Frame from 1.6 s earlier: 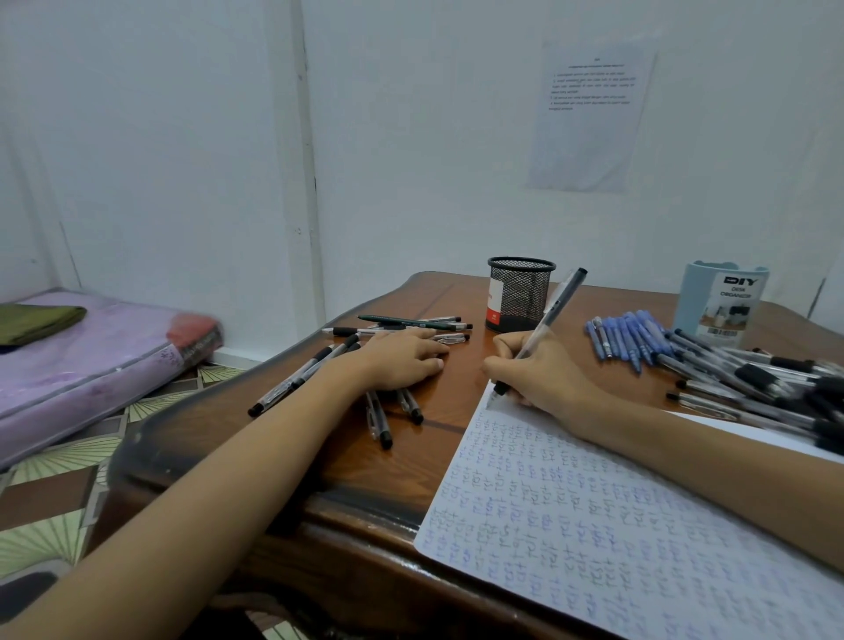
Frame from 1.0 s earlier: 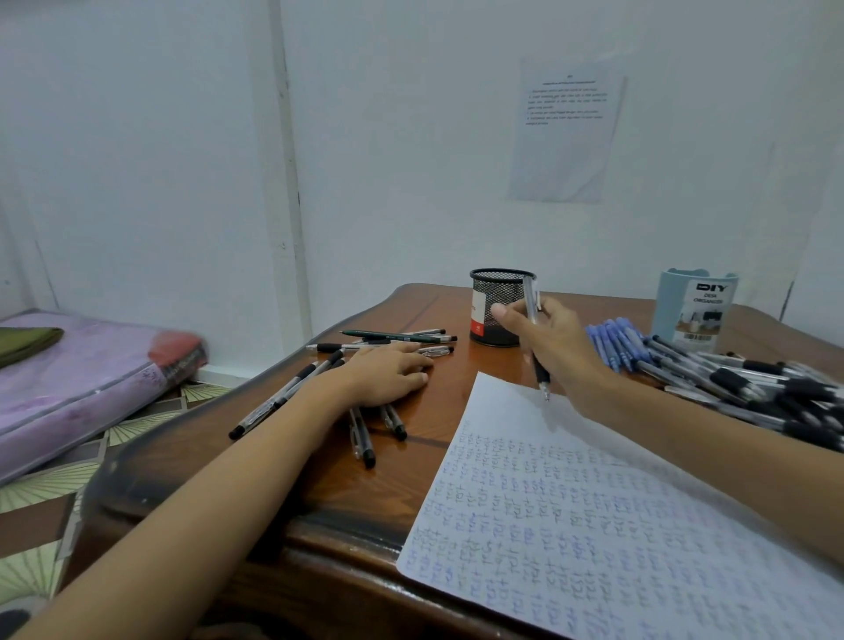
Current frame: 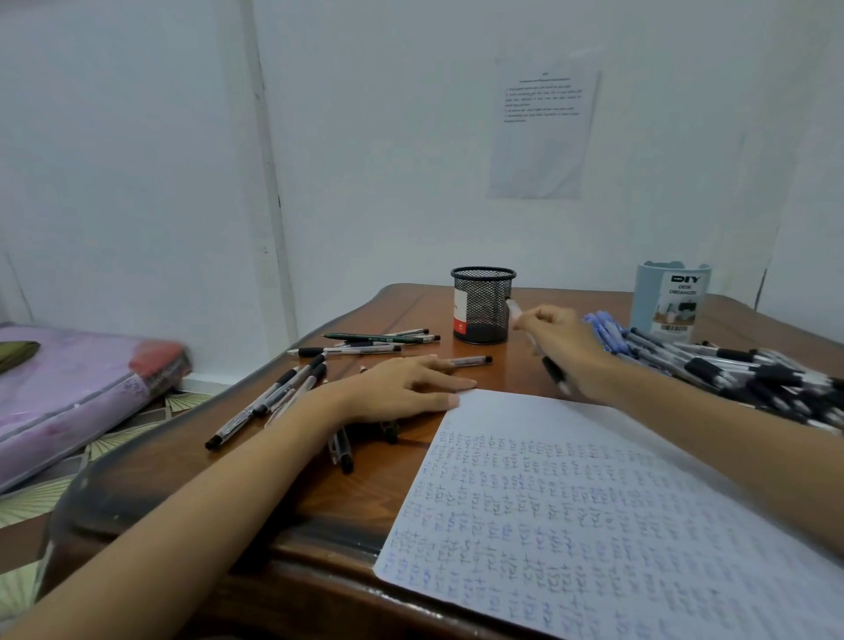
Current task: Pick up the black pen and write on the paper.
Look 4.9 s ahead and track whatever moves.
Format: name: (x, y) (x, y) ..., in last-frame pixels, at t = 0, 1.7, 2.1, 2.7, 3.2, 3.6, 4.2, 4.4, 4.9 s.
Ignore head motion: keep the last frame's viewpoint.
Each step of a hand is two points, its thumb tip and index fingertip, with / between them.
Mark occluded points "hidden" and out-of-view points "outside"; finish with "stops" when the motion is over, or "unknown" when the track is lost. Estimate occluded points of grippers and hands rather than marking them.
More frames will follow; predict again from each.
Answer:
clear pen with black grip: (451, 363) (501, 381) (501, 379) (512, 331) (537, 321) (551, 315) (534, 338) (542, 346) (527, 357)
right hand: (515, 313)/(512, 324) (520, 367)/(477, 353) (529, 382)/(519, 397) (500, 321)/(480, 274) (514, 289)/(511, 240) (528, 281)/(535, 246) (507, 338)/(508, 300) (513, 347)/(526, 324) (457, 396)/(477, 401)

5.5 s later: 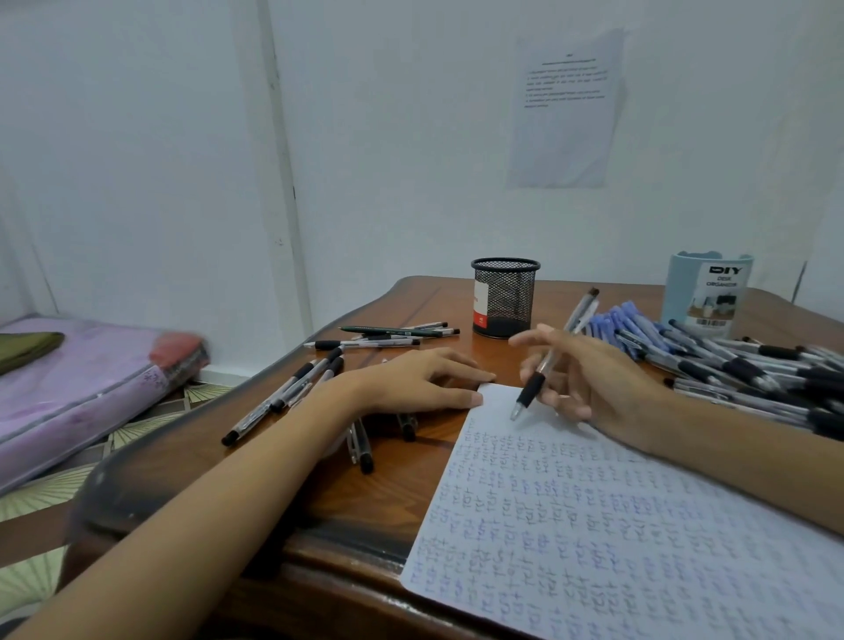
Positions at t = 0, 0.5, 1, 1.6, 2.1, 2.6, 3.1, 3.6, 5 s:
clear pen with black grip: (555, 354) (544, 394) (556, 390) (552, 356) (540, 343) (536, 344) (548, 342) stops
left hand: (486, 392)/(502, 374) (485, 393)/(502, 374) (486, 394)/(502, 375) (484, 392)/(495, 377) (485, 392)/(496, 378) (489, 397)/(497, 379) (476, 392)/(500, 379) (462, 387)/(477, 365) (464, 386)/(481, 363)
right hand: (528, 326)/(507, 338) (503, 383)/(503, 322) (510, 361)/(520, 326) (509, 342)/(470, 366) (464, 359)/(505, 383) (470, 373)/(501, 393) (482, 355)/(513, 379) (472, 364)/(506, 388) (466, 355)/(505, 383)

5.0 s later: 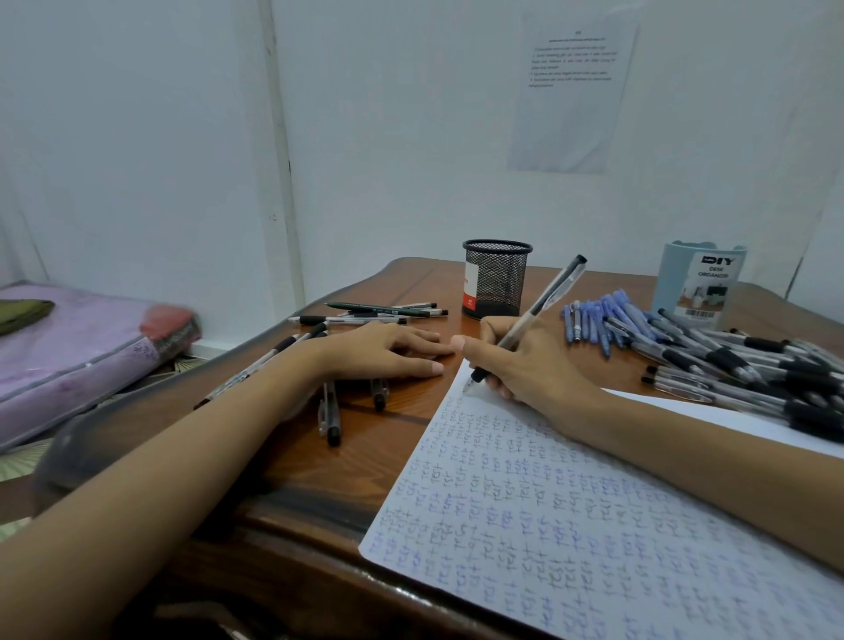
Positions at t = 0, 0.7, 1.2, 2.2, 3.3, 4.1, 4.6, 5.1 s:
clear pen with black grip: (526, 322) (527, 343) (547, 330) hidden hidden hidden hidden hidden
clear pen with black grip: (417, 311) (417, 311) (417, 311) (417, 311) (455, 270) (506, 282) (513, 314) (509, 349)
handwritten sheet of paper: (591, 509) (591, 509) (591, 509) (636, 496) (588, 488) (673, 557) (591, 499) (590, 489)
left hand: (447, 365)/(465, 344) (447, 367)/(464, 346) (475, 386)/(493, 369) (457, 413)/(474, 378) (445, 407)/(465, 378) (503, 460)/(507, 405) (446, 397)/(467, 376) (438, 394)/(453, 366)
right hand: (448, 333)/(486, 362) (516, 285)/(481, 320) (519, 290)/(506, 314) (482, 310)/(466, 293) (486, 229)/(483, 235) (505, 254)/(508, 242) (482, 290)/(487, 240) (487, 320)/(487, 299)

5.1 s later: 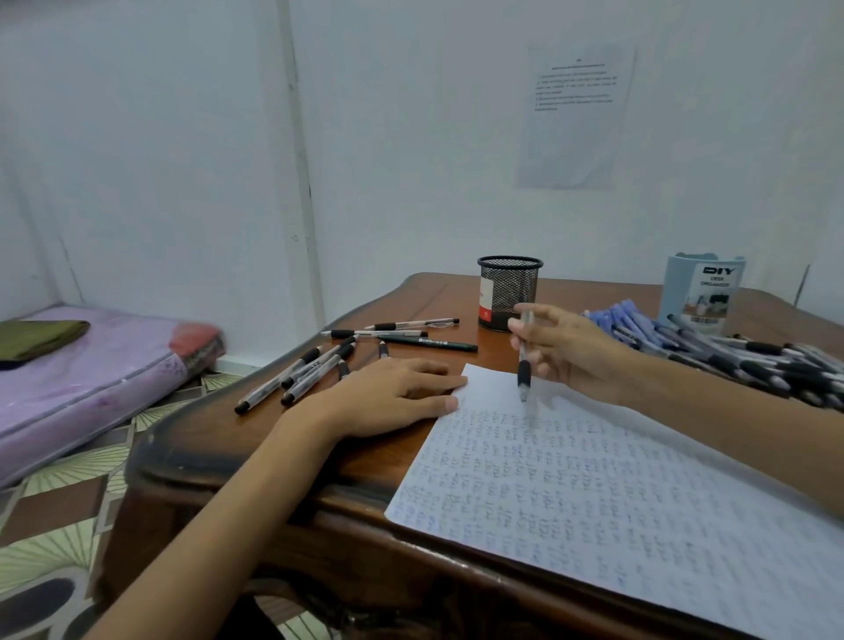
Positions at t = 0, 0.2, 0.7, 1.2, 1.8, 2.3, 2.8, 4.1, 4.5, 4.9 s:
clear pen with black grip: (525, 356) (542, 333) (533, 330) (518, 338) (519, 337) (521, 335) (524, 333) (533, 363) (589, 320) hidden
right hand: (504, 331)/(503, 311) (517, 332)/(524, 309) (468, 329)/(478, 349) (465, 358)/(492, 370) (470, 357)/(493, 369) (472, 358)/(493, 368) (470, 350)/(495, 365) (498, 322)/(475, 349) (562, 308)/(559, 324) (702, 318)/(721, 320)

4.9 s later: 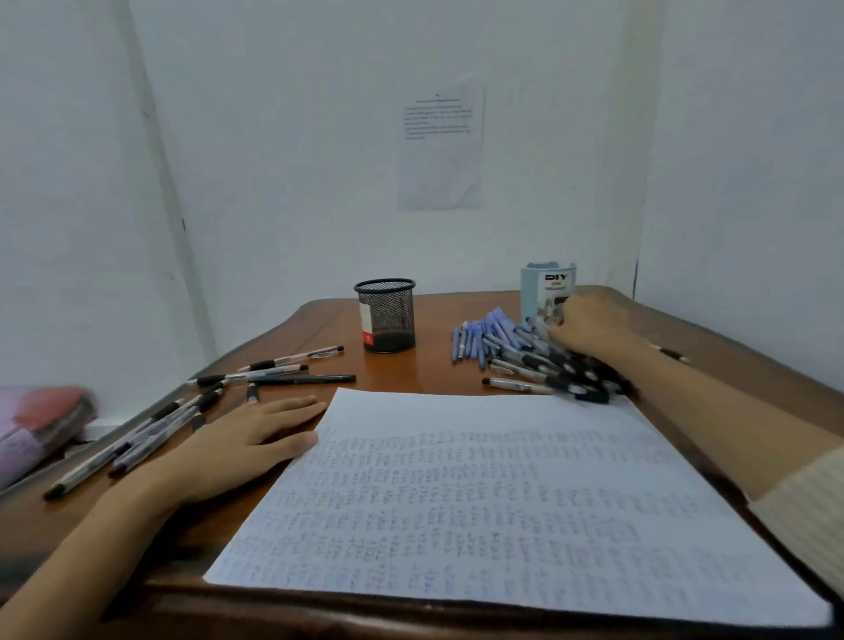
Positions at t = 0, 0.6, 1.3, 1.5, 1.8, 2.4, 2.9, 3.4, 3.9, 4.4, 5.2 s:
clear pen with black grip: (293, 358) (293, 358) (294, 359) (305, 337) (387, 285) (403, 399) (396, 386) (403, 385) (406, 391) (401, 398) (404, 398)
right hand: (548, 320)/(564, 319) (431, 317)/(430, 314) (335, 349)/(331, 345) (333, 328)/(330, 319) (402, 237)/(400, 246) (380, 374)/(376, 349) (374, 374)/(382, 340) (380, 346)/(379, 348) (379, 345)/(376, 327) (371, 355)/(371, 319) (374, 359)/(372, 335)

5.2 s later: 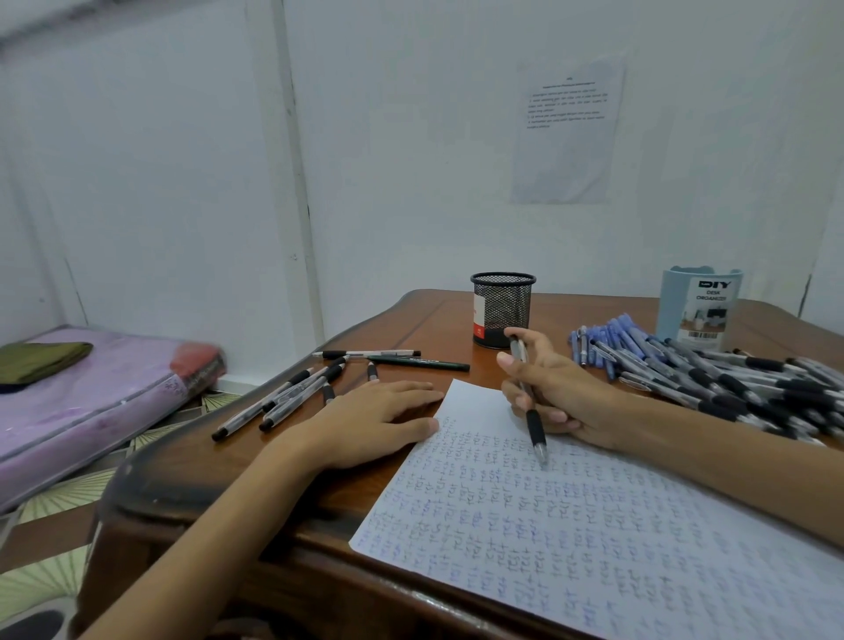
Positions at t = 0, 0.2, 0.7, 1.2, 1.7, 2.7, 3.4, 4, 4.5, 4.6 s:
clear pen with black grip: (529, 400) (538, 402) (556, 354) (505, 342) (493, 353) (495, 348) (508, 337) (508, 387) (583, 367) (627, 345)
right hand: (496, 355)/(493, 329) (502, 356)/(496, 342) (514, 365)/(533, 347) (434, 351)/(453, 384) (451, 380)/(470, 395) (456, 376)/(473, 388) (458, 327)/(482, 377) (473, 340)/(461, 374) (542, 347)/(554, 372) (608, 332)/(613, 345)

